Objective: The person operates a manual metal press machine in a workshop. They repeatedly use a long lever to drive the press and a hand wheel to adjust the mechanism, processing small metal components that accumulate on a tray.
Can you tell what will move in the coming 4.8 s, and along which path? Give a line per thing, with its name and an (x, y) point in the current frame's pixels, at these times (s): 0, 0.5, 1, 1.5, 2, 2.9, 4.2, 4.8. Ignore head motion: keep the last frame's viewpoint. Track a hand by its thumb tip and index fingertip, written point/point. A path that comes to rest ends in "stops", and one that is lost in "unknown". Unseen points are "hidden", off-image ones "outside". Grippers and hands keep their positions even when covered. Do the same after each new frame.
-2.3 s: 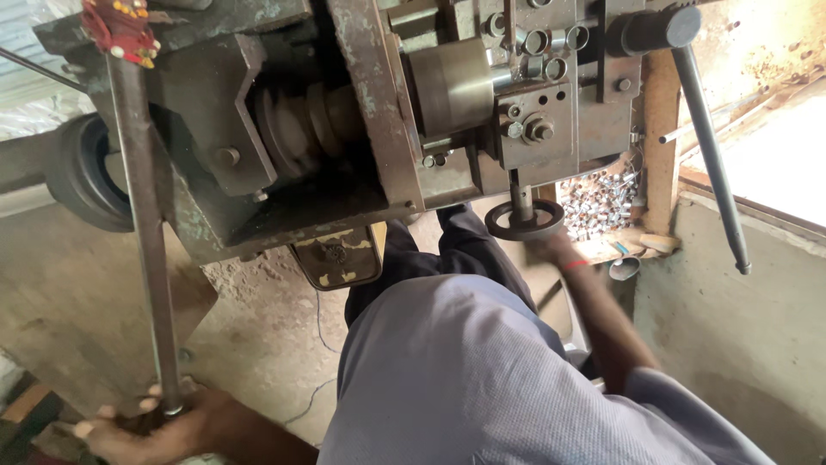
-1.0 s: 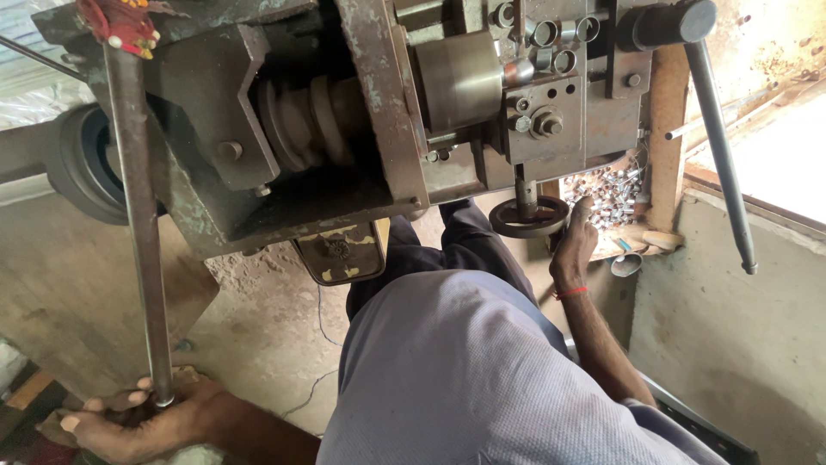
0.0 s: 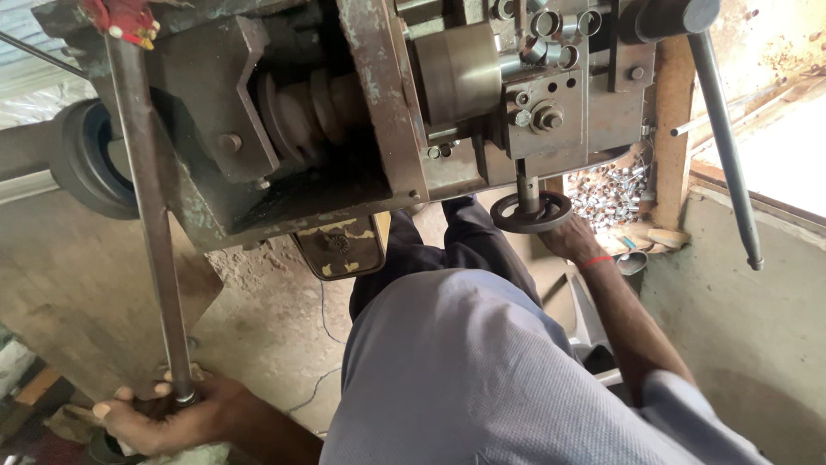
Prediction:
left hand: (167, 373)/(105, 412) (142, 378)/(70, 414) (144, 376)/(79, 412) (140, 378)/(73, 413) (144, 372)/(83, 411) (140, 378)/(70, 415) (137, 378)/(76, 416) (153, 379)/(92, 417)
right hand: (528, 222)/(518, 208) (539, 207)/(534, 200) (592, 200)/(550, 206) (594, 199)/(550, 212) (553, 221)/(547, 222) (537, 214)/(532, 203) (533, 208)/(528, 209) (511, 217)/(503, 214)

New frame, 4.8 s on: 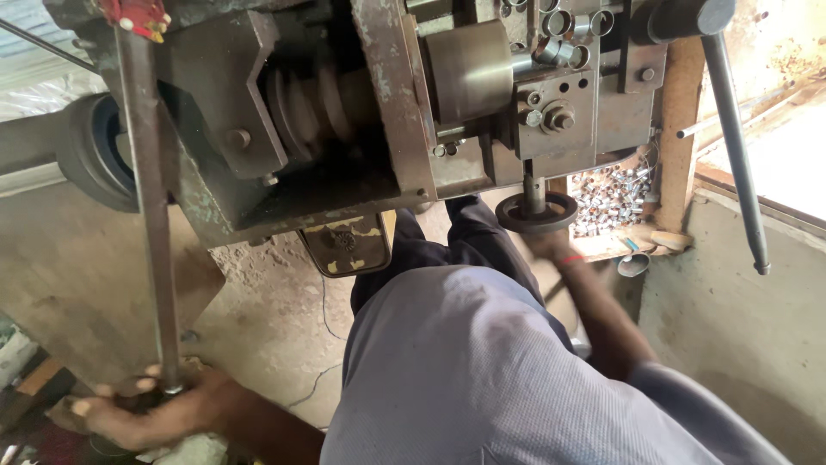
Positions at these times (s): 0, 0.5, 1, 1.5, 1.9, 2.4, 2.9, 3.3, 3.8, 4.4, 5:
left hand: (156, 369)/(94, 405) (147, 367)/(82, 404) (139, 366)/(80, 403) (145, 364)/(82, 403) (148, 366)/(89, 402) (150, 369)/(86, 407) (141, 367)/(75, 405) (143, 365)/(81, 403) (146, 366)/(81, 406) (151, 363)/(92, 397) (150, 365)/(85, 402)
right hand: (515, 217)/(507, 213) (508, 232)/(499, 240) (598, 202)/(555, 207) (558, 216)/(537, 238) (566, 226)/(552, 232) (516, 228)/(500, 209) (509, 238)/(501, 244) (598, 202)/(553, 220) (599, 199)/(556, 213) (548, 239)/(533, 250) (520, 238)/(511, 238)

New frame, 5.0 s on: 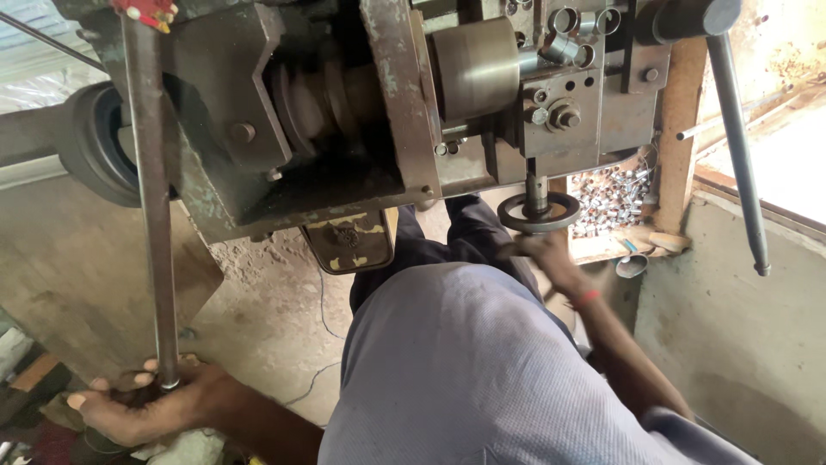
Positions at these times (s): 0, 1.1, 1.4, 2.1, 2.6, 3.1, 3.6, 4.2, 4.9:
left hand: (151, 364)/(85, 401) (145, 364)/(82, 403) (142, 363)/(76, 400) (157, 367)/(102, 397) (149, 363)/(87, 398) stops
right hand: (521, 237)/(512, 237) (601, 197)/(560, 201) (521, 229)/(520, 228) (537, 211)/(529, 203) (545, 208)/(538, 201) (594, 204)/(552, 210) (605, 197)/(560, 216) (568, 225)/(560, 220) (529, 241)/(517, 245)

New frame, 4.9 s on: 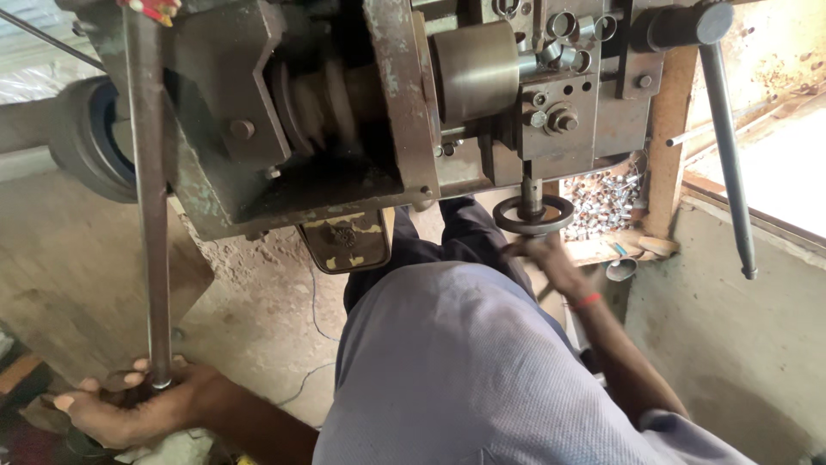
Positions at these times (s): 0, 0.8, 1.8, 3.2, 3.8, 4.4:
left hand: (142, 361)/(76, 400) (160, 354)/(67, 400) (140, 365)/(77, 402) (145, 359)/(68, 401) (139, 361)/(75, 400) (142, 366)/(74, 404)
right hand: (522, 242)/(510, 246) (593, 204)/(548, 207) (555, 225)/(541, 232) (587, 205)/(546, 207) (552, 215)/(530, 228) (498, 236)/(499, 227)

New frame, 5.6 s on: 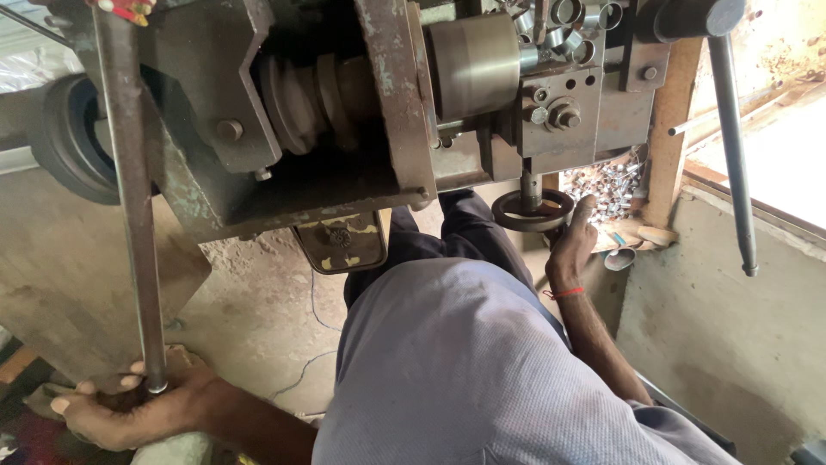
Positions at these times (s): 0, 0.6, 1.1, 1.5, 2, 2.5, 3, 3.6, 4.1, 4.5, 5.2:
right hand: (594, 200)/(551, 204) (518, 228)/(520, 226) (509, 246)/(498, 248) (496, 220)/(504, 225) (513, 228)/(508, 246) (603, 202)/(560, 219) (499, 223)/(499, 224) (519, 216)/(517, 209) (557, 212)/(548, 211) (573, 208)/(540, 217) (593, 203)/(554, 211)

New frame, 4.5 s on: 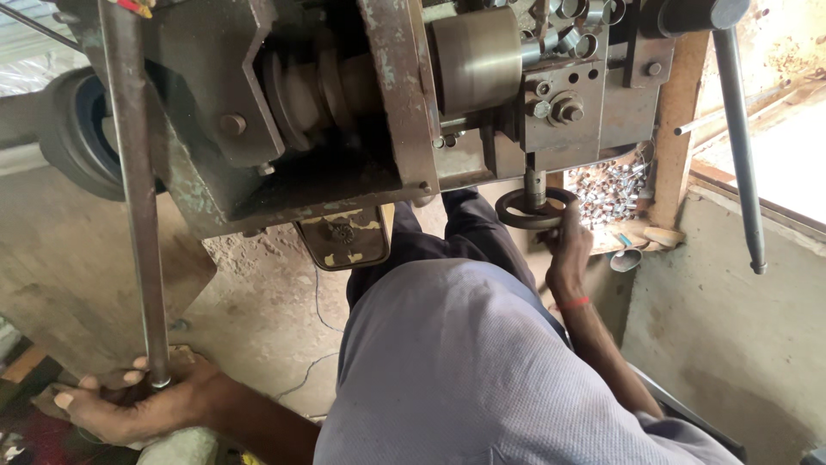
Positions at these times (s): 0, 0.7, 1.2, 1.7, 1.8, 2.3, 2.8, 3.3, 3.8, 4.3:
left hand: (138, 357)/(75, 393) (144, 357)/(77, 395) (132, 360)/(67, 397) (144, 367)/(89, 400) (141, 361)/(77, 393) (85, 397)/(57, 408) (139, 366)/(82, 398) (134, 358)/(71, 394) (144, 358)/(72, 399) (148, 356)/(69, 396)
right hand: (578, 207)/(544, 216) (598, 202)/(558, 210) (562, 216)/(556, 218) (520, 228)/(507, 209) (502, 232)/(495, 230) (525, 220)/(517, 236) (604, 199)/(561, 225) (497, 219)/(501, 220) (501, 227)/(498, 219) (536, 231)/(522, 233)

